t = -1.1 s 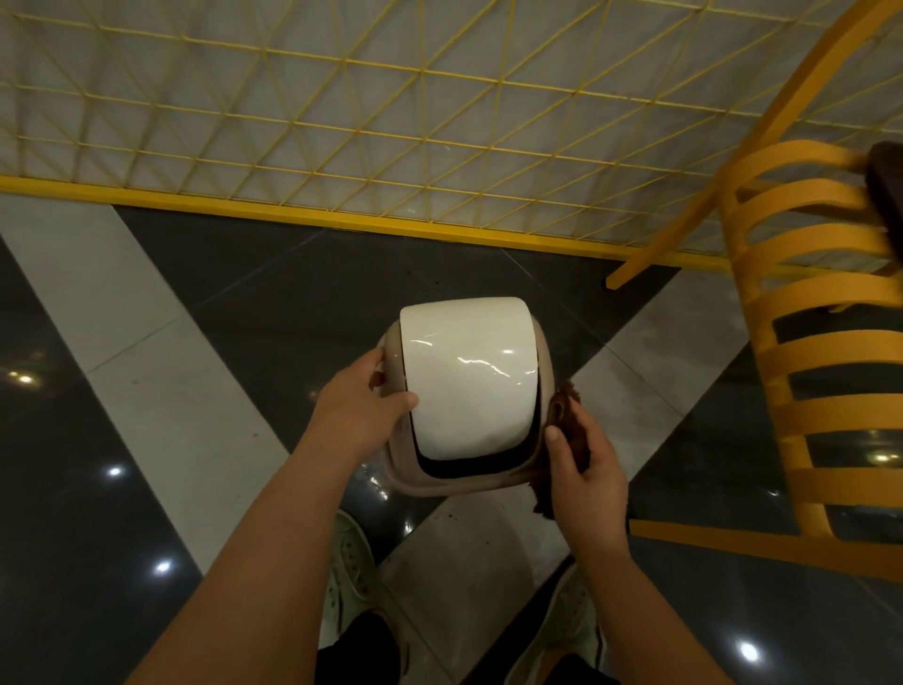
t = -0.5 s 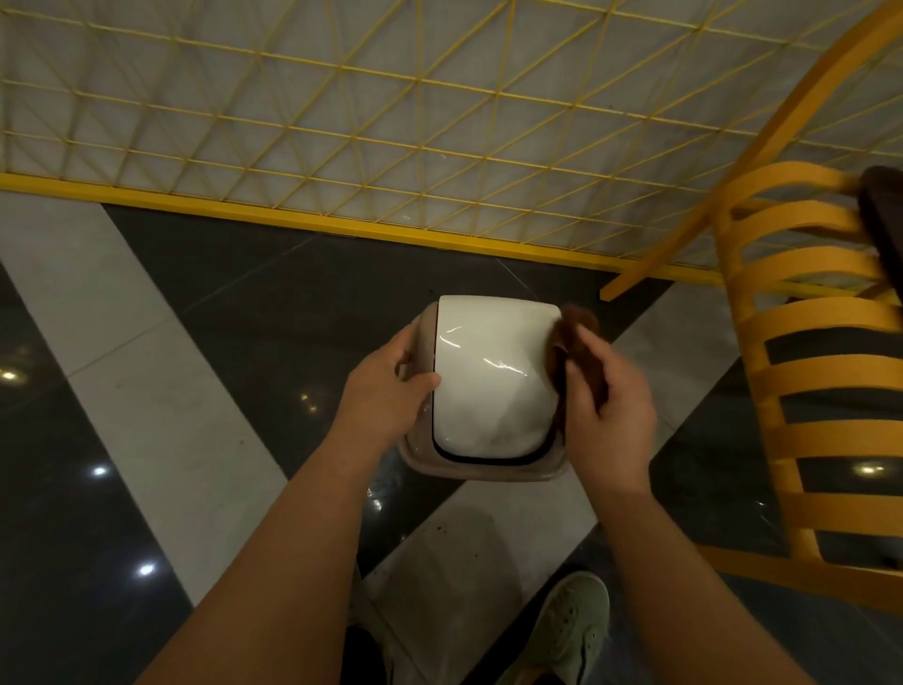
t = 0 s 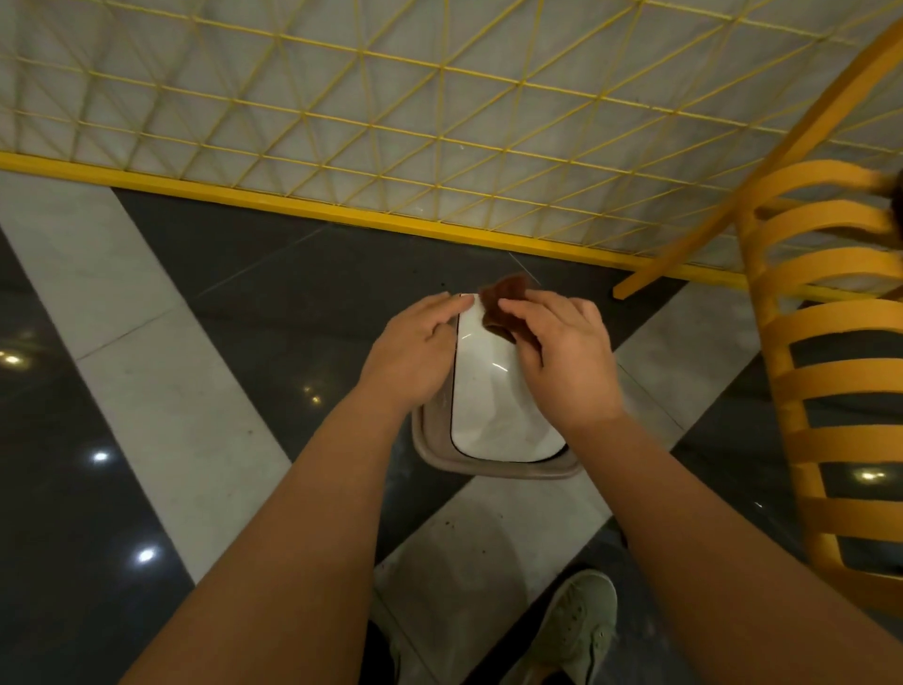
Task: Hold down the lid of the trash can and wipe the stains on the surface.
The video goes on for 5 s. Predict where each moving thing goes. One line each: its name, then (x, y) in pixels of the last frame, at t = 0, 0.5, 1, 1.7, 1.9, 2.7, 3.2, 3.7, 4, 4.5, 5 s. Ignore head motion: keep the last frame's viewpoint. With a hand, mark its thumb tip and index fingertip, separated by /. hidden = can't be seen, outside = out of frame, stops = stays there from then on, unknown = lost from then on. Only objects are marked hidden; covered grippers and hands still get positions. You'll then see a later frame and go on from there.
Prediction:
brown rag: (505, 306) (459, 423) (630, 399) (607, 376) (573, 340) (468, 352) (530, 415) (522, 320) (475, 424) (488, 403) (599, 503)
left hand: (444, 315)/(473, 293) (470, 332)/(474, 292) (451, 328)/(422, 282) (445, 360)/(431, 313) (451, 362)/(434, 314) (432, 337)/(424, 313) (482, 327)/(475, 272) (458, 323)/(478, 294) (456, 321)/(479, 287) (456, 323)/(479, 288) (440, 309)/(423, 258)
right hand: (522, 332)/(508, 298) (469, 478)/(453, 441) (650, 393)/(664, 355) (603, 398)/(618, 358) (566, 378)/(574, 328) (467, 416)/(457, 365) (547, 449)/(537, 399) (513, 352)/(521, 315) (485, 474)/(465, 429) (481, 450)/(475, 407) (597, 478)/(601, 440)

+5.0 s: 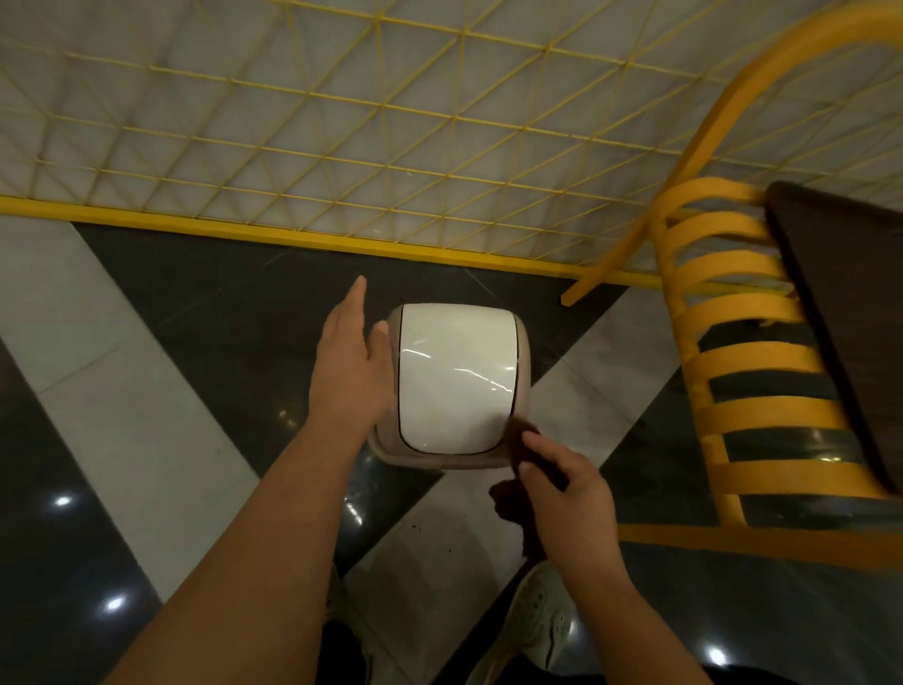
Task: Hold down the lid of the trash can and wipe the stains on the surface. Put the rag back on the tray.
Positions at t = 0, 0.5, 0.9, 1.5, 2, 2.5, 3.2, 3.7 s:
brown rag: (525, 480) (483, 400) (523, 401) (581, 392) (678, 352) (675, 337) outside (880, 339)
left hand: (379, 320)/(363, 277) (484, 392)/(500, 379) (510, 398)/(496, 376) (571, 358)/(569, 345) (654, 335)/(629, 301) (655, 286)/(640, 268) (890, 283)/outside (884, 327)/(898, 309)
right hand: (524, 460)/(524, 425) (545, 405)/(548, 362) (556, 392)/(555, 379) (612, 362)/(583, 361) (698, 331)/(697, 301) (694, 321)/(695, 283) outside outside/(886, 323)

